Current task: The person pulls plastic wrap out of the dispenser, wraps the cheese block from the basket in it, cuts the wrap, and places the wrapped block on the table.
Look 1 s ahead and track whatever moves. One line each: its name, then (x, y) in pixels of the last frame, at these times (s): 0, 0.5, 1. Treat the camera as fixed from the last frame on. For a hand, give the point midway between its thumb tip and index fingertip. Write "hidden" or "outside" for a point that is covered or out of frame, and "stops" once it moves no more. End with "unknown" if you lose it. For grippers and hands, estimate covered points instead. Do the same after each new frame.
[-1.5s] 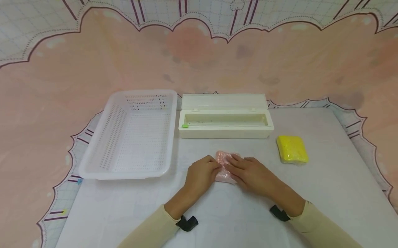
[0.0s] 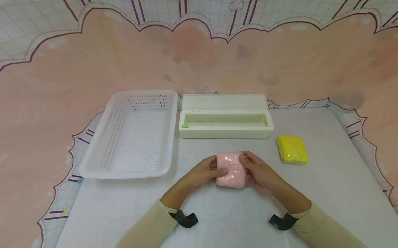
pink plastic-wrapped block: (231, 169) (245, 160) hidden
left hand: (224, 166) (235, 158) unknown
right hand: (232, 157) (247, 152) unknown

